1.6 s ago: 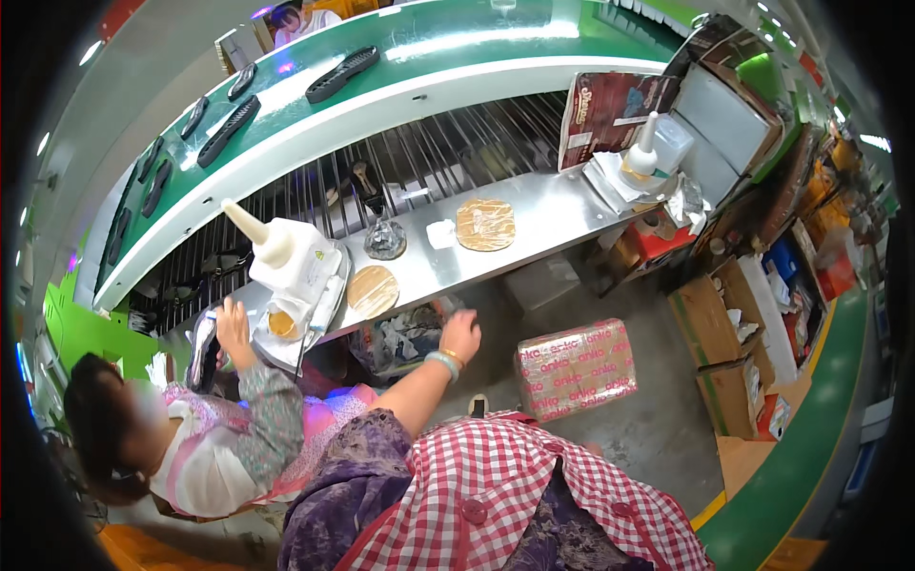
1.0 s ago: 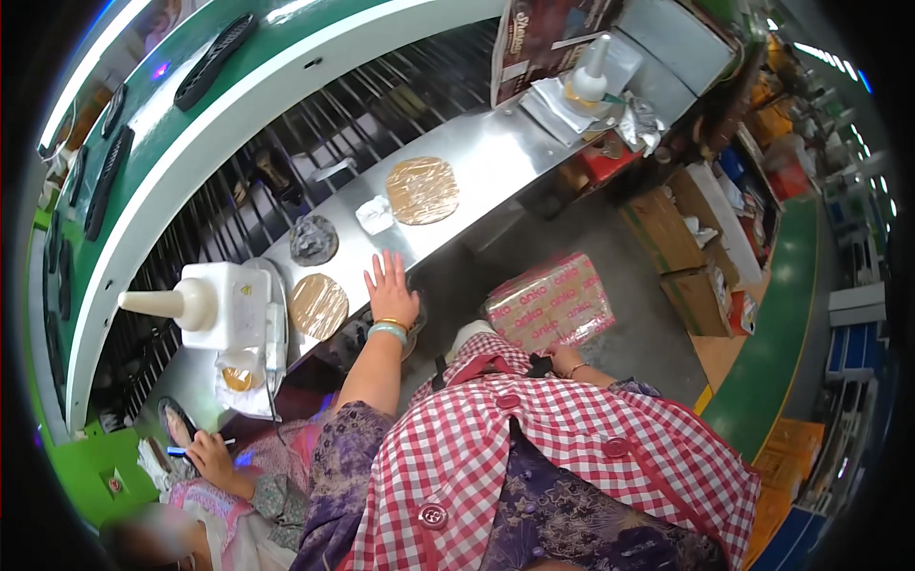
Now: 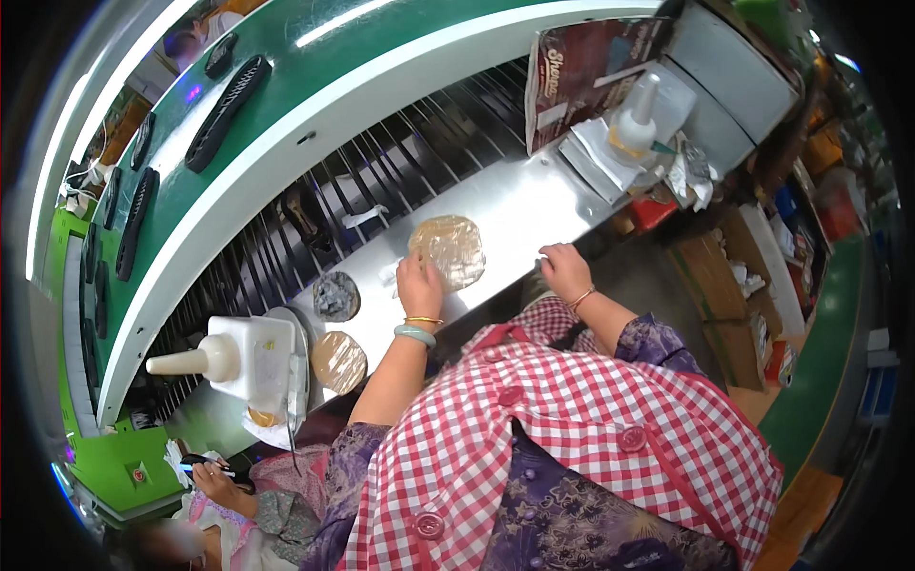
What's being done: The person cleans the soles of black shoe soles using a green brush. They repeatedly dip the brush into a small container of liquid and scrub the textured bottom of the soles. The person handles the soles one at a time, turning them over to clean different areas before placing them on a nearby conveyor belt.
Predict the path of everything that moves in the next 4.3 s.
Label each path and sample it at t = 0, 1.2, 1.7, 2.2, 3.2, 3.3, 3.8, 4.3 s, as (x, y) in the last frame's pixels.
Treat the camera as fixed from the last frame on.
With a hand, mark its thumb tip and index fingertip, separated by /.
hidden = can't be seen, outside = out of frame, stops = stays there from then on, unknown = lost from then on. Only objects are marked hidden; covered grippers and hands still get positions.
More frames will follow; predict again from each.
large tan tape-wrapped pad: (448, 251) (466, 260) (439, 261) (438, 269) (423, 255) stops
small crumpled white cloth: (392, 278) (392, 278) (392, 278) (392, 278) (384, 309) (388, 308) (381, 317) (381, 317)
left hand: (432, 267)/(419, 253) (432, 267)/(431, 268) (412, 266)/(393, 272) (404, 283)/(389, 296) (393, 314)/(375, 307) (399, 309)/(377, 303) (490, 270)/(479, 254) (593, 152)/(574, 117)
right hand: (545, 260)/(544, 254) (499, 277)/(486, 242) (511, 263)/(508, 244) (511, 264)/(507, 246) (511, 279)/(498, 266) (502, 287)/(487, 272) (524, 252)/(511, 234) (537, 235)/(533, 221)

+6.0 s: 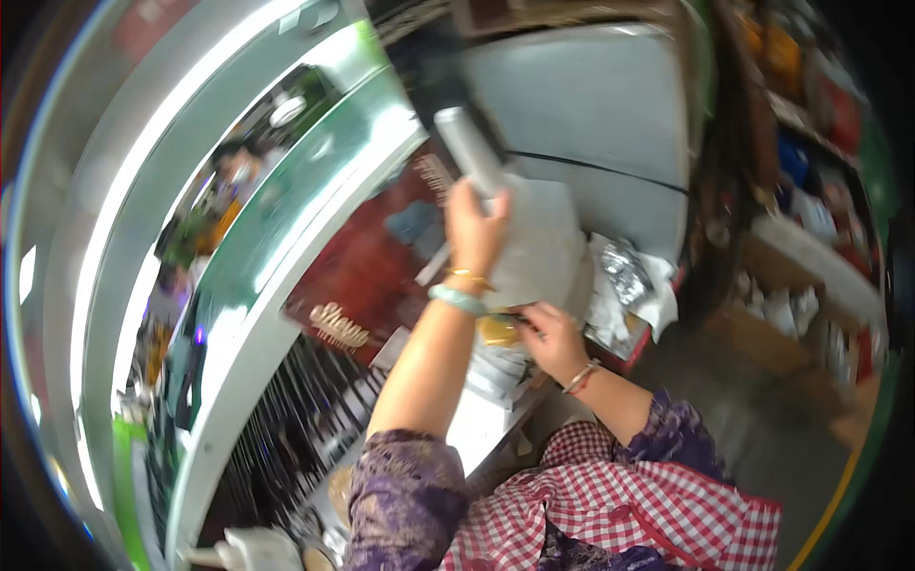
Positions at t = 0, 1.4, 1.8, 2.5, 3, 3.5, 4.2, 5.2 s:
green brush: (518, 317) (496, 297) (514, 292) (511, 295) (535, 286) (525, 282) (515, 301) (456, 390)
black shoe sole: hidden (165, 370) (368, 426) (439, 446) (458, 442) (444, 427) (444, 443) (443, 446)
left hand: (508, 192)/(486, 182) (168, 402)/(166, 397) (370, 489)/(326, 462) (416, 458)/(440, 446) (434, 469)/(453, 441) (412, 453)/(437, 425) (405, 463)/(437, 444) (395, 470)/(436, 447)
right hand: (525, 322)/(521, 311) (492, 277)/(499, 270) (516, 275)/(519, 270) (520, 279)/(523, 272) (536, 272)/(538, 263) (533, 265)/(533, 258) (522, 291)/(523, 285) (474, 361)/(469, 362)

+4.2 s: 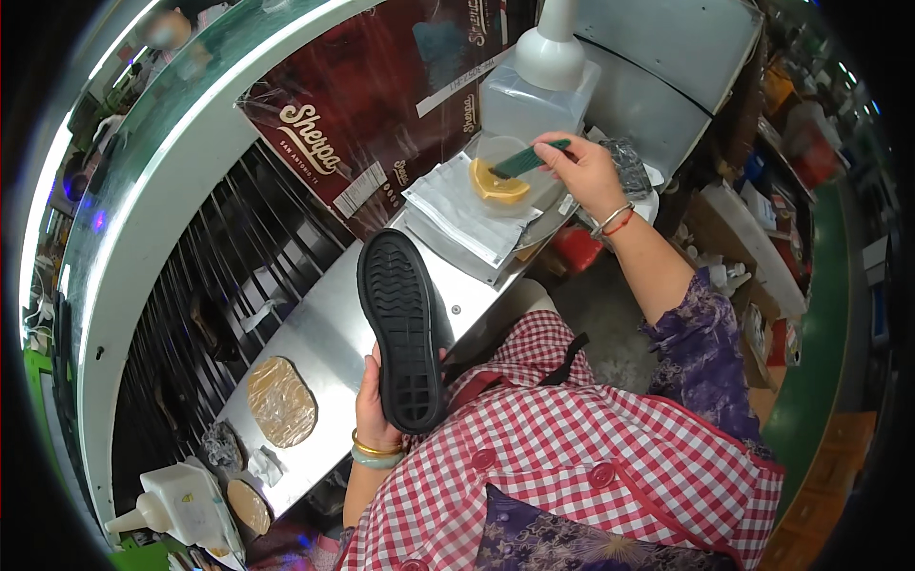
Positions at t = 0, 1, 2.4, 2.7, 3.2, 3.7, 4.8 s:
green brush: (526, 160) (457, 248) (378, 374) (382, 390) (379, 404) (363, 411) (411, 370)
black shoe sole: (402, 330) (392, 336) (344, 333) (344, 335) (365, 349) (383, 372) (400, 396)
left hand: (360, 355)/(399, 329) (340, 368)/(391, 335) (307, 372)/(348, 326) (305, 373)/(346, 326) (303, 370)/(364, 330) (309, 364)/(390, 343) (318, 364)/(401, 370)
right hand: (538, 151)/(534, 147) (491, 210)/(476, 214) (389, 357)/(382, 355) (391, 373)/(382, 370) (381, 382)/(375, 383) (348, 388)/(358, 395) (405, 354)/(410, 357)

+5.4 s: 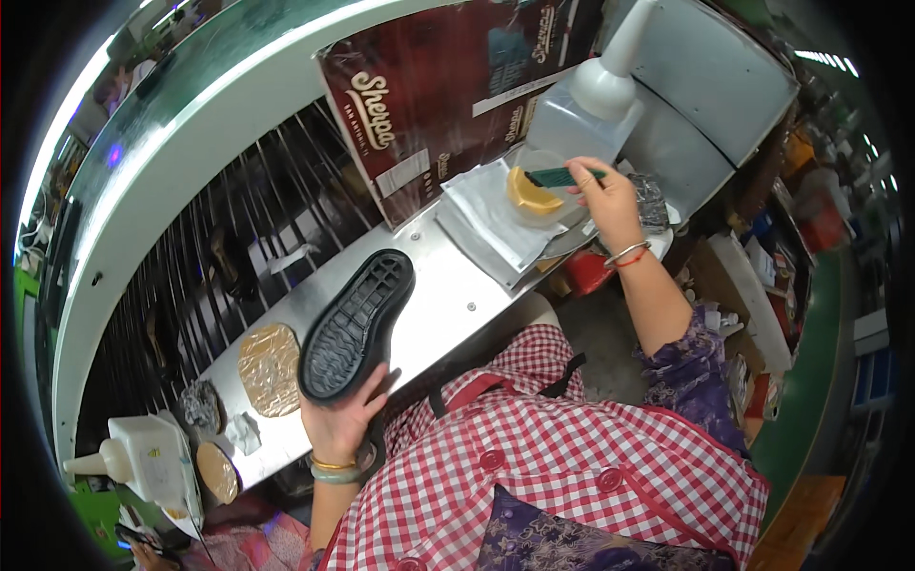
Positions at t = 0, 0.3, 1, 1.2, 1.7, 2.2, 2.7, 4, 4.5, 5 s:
green brush: (559, 177) (564, 186) (460, 250) (404, 261) (394, 290) (379, 334) (385, 299) (375, 389) (342, 402) (322, 392)
black shoe sole: (356, 327) (380, 336) (376, 318) (368, 318) (374, 319) (361, 314) (357, 318) (367, 327) (366, 363) (347, 382)
left hand: (295, 375)/(336, 346) (325, 369)/(374, 351) (332, 365)/(383, 332) (328, 377)/(380, 333) (334, 374)/(387, 332) (321, 369)/(371, 331) (315, 371)/(368, 328) (313, 363)/(362, 336) (308, 360)/(355, 354) (298, 359)/(342, 373)
right hand: (575, 167)/(567, 167) (580, 170)/(573, 171) (510, 216)/(486, 224) (438, 241)/(417, 239) (417, 270)/(399, 273) (396, 320)/(384, 319) (413, 277)/(394, 281) (386, 372)/(376, 375) (340, 382)/(338, 388) (318, 376)/(320, 382)

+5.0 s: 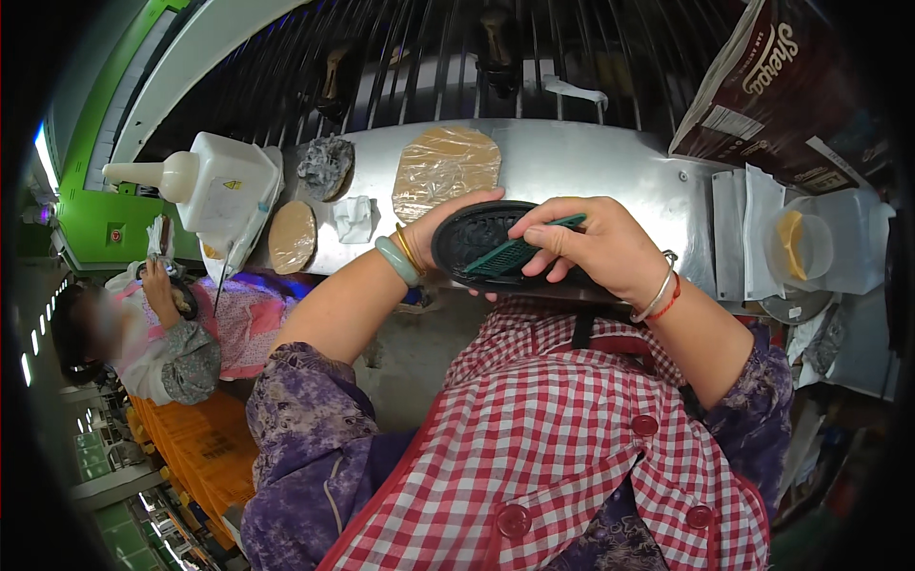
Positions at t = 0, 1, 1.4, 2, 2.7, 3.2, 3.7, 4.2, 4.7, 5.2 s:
green brush: (518, 250) (643, 233) (581, 207) (636, 227) (659, 252) (727, 207) (575, 236) (599, 218) (632, 205) (650, 202)
black shoe sole: (526, 250) (536, 240) (559, 186) (543, 185) (476, 209) (546, 221) (540, 275) (530, 264) (531, 255) (543, 256)
left hand: (491, 189)/(528, 237) (499, 167)/(525, 213) (474, 171)/(548, 184) (524, 247)/(533, 184) (577, 295)/(535, 192) (541, 272)/(546, 210) (491, 252)/(574, 264) (482, 253)/(557, 255) (470, 258)/(539, 254) (485, 252)/(561, 253)
right hand: (531, 233)/(520, 237) (666, 202)/(648, 213) (599, 260)/(605, 225) (659, 227)/(657, 214) (674, 246)/(669, 241) (758, 210)/(743, 199) (594, 245)/(582, 224) (609, 230)/(609, 212) (648, 209)/(643, 200) (663, 198)/(664, 192)

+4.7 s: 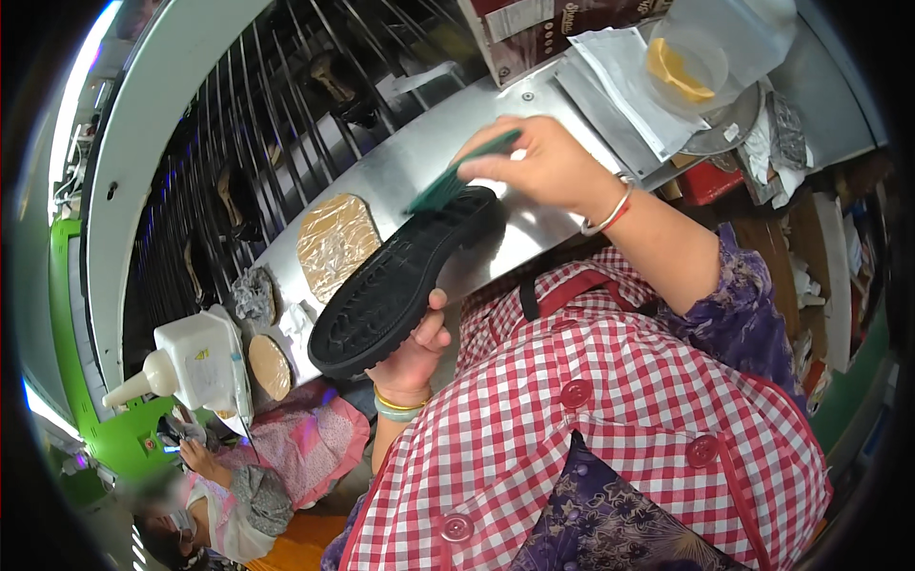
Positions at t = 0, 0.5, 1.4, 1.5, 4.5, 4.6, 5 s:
green brush: (457, 174) (489, 152) (492, 133) (490, 140) (723, 73) (714, 70) (710, 53)
black shoe sole: (403, 280) (409, 275) (493, 228) (493, 229) hidden hidden hidden
black shoe sole: hidden hidden hidden hidden (249, 148) (316, 160) (492, 202)
left hand: (358, 315)/(407, 275) (362, 305)/(423, 263) (502, 285)/(491, 223) (504, 284)/(492, 222) (248, 312)/(189, 259) (315, 315)/(245, 261) (419, 251)/(460, 233)
right hand: (472, 166)/(468, 161) (495, 140)/(498, 132) (494, 127)/(492, 124) (493, 130)/(492, 128) (738, 67)/(729, 64) (735, 68)/(726, 64) (727, 45)/(719, 43)

